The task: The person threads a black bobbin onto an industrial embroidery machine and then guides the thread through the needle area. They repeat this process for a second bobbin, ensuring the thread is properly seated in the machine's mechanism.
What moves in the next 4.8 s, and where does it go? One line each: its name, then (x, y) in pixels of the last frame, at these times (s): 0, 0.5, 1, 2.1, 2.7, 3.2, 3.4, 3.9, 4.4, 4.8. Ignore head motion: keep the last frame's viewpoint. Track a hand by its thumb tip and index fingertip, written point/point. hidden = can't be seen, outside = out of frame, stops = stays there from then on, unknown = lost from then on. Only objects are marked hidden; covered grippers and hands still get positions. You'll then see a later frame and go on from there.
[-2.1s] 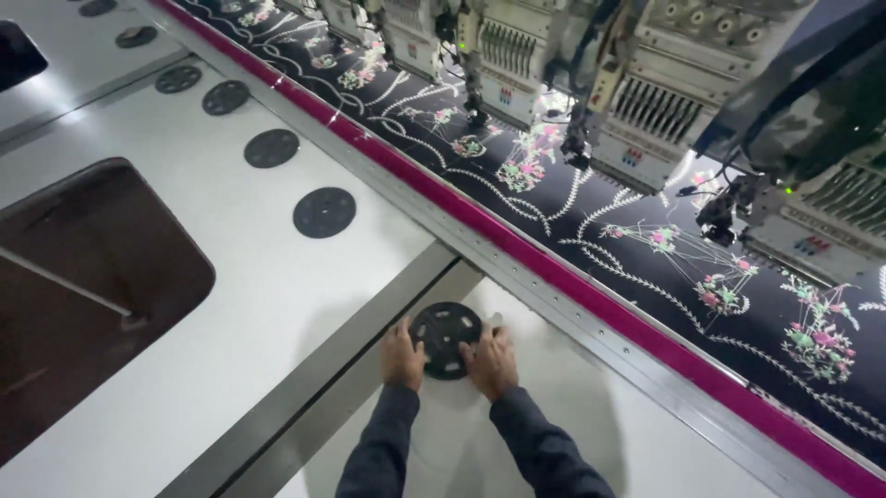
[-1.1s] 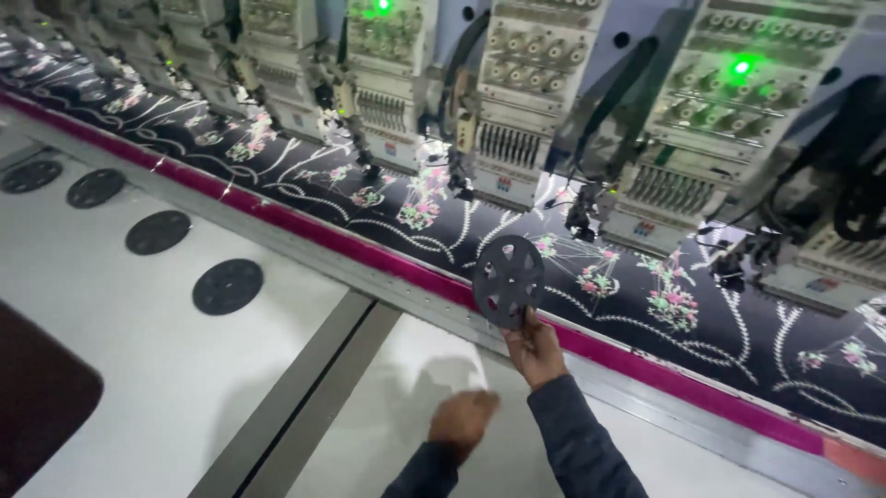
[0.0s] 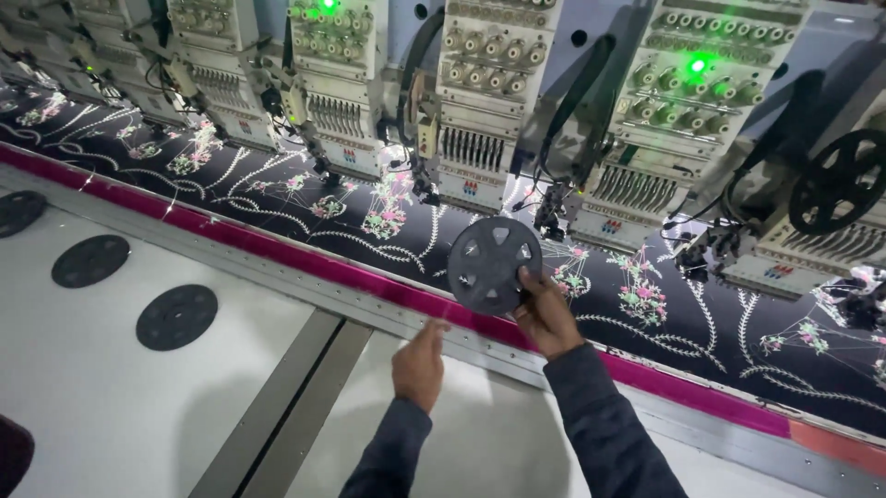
black spoked bobbin reel: (494, 266) (493, 256) (413, 242) (371, 146) (392, 103) (387, 97) (389, 94) (408, 101) (418, 108) (421, 104)
thin shiny bobbin thread: (446, 318) hidden hidden hidden hidden hidden hidden hidden hidden (404, 161)
left hand: (439, 335)/(448, 328) (459, 368)/(452, 339) (393, 256)/(400, 269) (356, 146)/(362, 153) (381, 97)/(382, 98) (374, 92)/(383, 94) (374, 87)/(380, 87) (385, 88)/(387, 75) (394, 86)/(401, 83) (398, 151)/(406, 139)
right hand: (514, 261)/(513, 259) (505, 269)/(498, 263) (427, 257)/(429, 255) (392, 108)/(387, 101) (398, 86)/(399, 83) (387, 82)/(386, 80) (383, 87)/(387, 81) (398, 59)/(391, 50) (410, 64)/(412, 45) (437, 174)/(430, 166)

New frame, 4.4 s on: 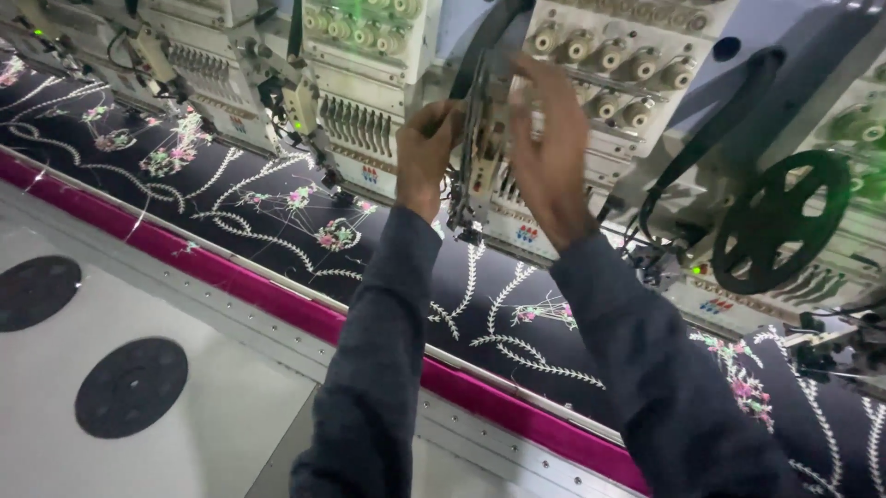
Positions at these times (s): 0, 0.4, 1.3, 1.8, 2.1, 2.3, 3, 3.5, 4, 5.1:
thin shiny bobbin thread: hidden (457, 213) (454, 273) (453, 278) (455, 277) (456, 276) (449, 265) (449, 245) (449, 239) (453, 234)
left hand: (461, 112)/(471, 108) (448, 195)/(461, 180) (460, 272)/(462, 263) (455, 271)/(459, 264) (455, 271)/(458, 264) (463, 273)/(460, 263) (445, 248)/(445, 243) (442, 232)/(439, 227) (442, 223)/(441, 221) (447, 223)/(448, 224)
right hand: (519, 99)/(512, 56) (503, 236)/(494, 223) (441, 285)/(443, 279) (444, 286)/(446, 282) (446, 286)/(447, 280) (443, 282)/(446, 276) (454, 277)/(454, 276) (456, 283)/(456, 282) stops

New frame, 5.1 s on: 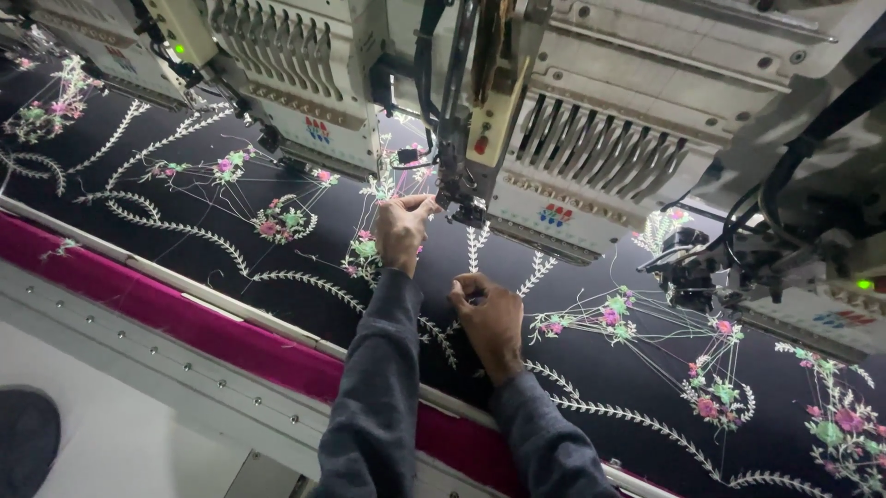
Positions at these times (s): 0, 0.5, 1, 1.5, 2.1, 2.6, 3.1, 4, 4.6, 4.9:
left hand: (436, 199)/(437, 200) (439, 203)/(439, 199) (441, 205)/(438, 200) (445, 205)/(441, 199) (449, 206)/(445, 199) stops
right hand: (452, 289)/(451, 286) (453, 288)/(451, 285) (437, 225)/(435, 232) (440, 210)/(445, 220) (437, 213)/(445, 219) (438, 212)/(446, 219) (439, 213)/(447, 220) (436, 214)/(444, 221) (457, 244)/(481, 216) (449, 245)/(470, 216)

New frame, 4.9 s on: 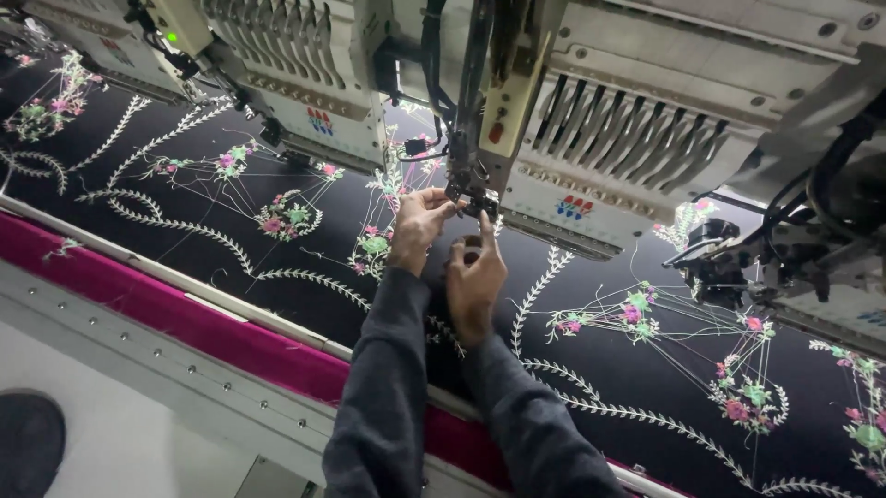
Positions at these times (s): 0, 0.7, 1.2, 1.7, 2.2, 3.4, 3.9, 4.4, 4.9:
left hand: (461, 205)/(458, 194) (461, 205)/(460, 193) (461, 207)/(458, 191) (461, 204)/(454, 188) (461, 204)/(455, 191) (462, 202)/(453, 193) (458, 209)/(450, 193) (455, 224)/(469, 201) (465, 225)/(474, 208)
right hand: (460, 242)/(482, 210) (450, 246)/(486, 206) (454, 245)/(480, 208) (455, 212)/(446, 229) (450, 209)/(454, 219) (467, 234)/(485, 208) (459, 240)/(481, 212) stops

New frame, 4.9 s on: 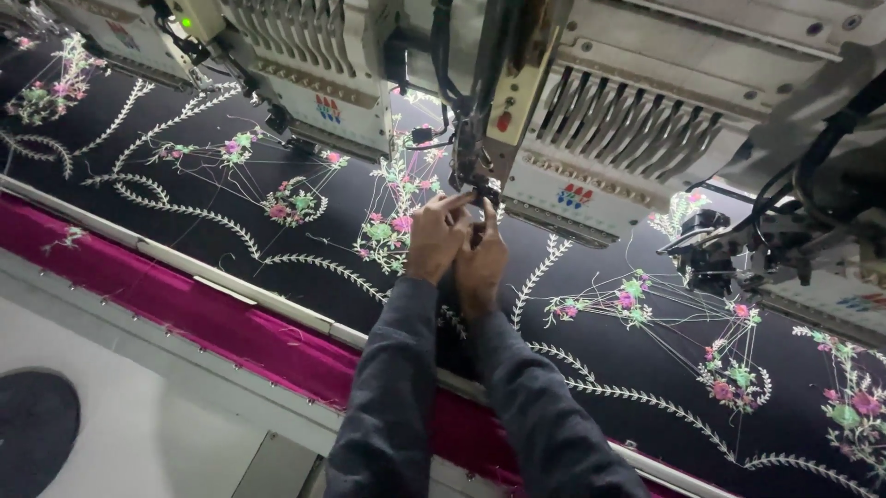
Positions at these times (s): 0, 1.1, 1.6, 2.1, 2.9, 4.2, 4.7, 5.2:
left hand: (467, 213)/(476, 196) (482, 217)/(496, 207) (486, 223)/(498, 206) (483, 229)/(494, 213) (494, 369)/(500, 336) unknown
right hand: (463, 230)/(482, 197) (505, 212)/(499, 223) (503, 214)/(495, 222) (488, 222)/(482, 230) (531, 408)/(526, 416) outside unknown

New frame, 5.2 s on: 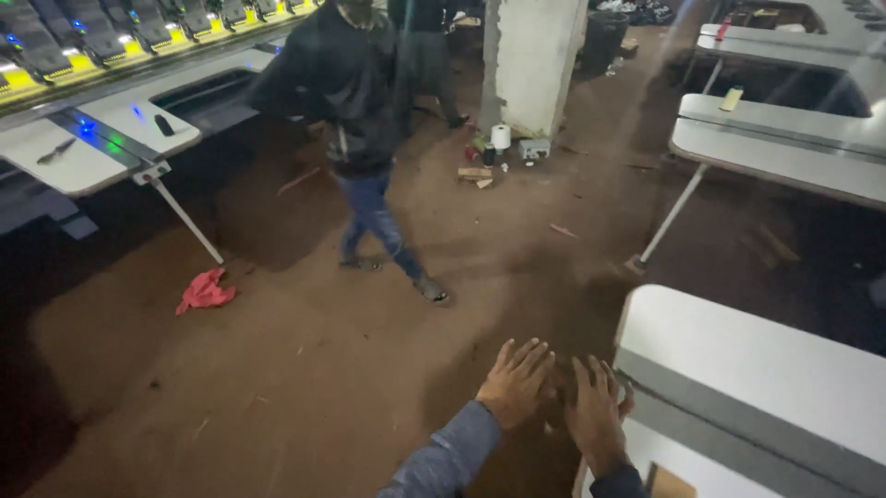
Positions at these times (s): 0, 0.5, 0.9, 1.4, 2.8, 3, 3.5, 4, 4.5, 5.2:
left hand: (554, 389)/(553, 356) (550, 263)/(558, 240) (621, 197)/(625, 182) (734, 190)/(744, 175) outside outside outside outside outside outside
right hand: (564, 392)/(574, 361) (568, 260)/(583, 247) (632, 213)/(652, 206) (750, 196)/(773, 191) outside outside outside outside outside outside

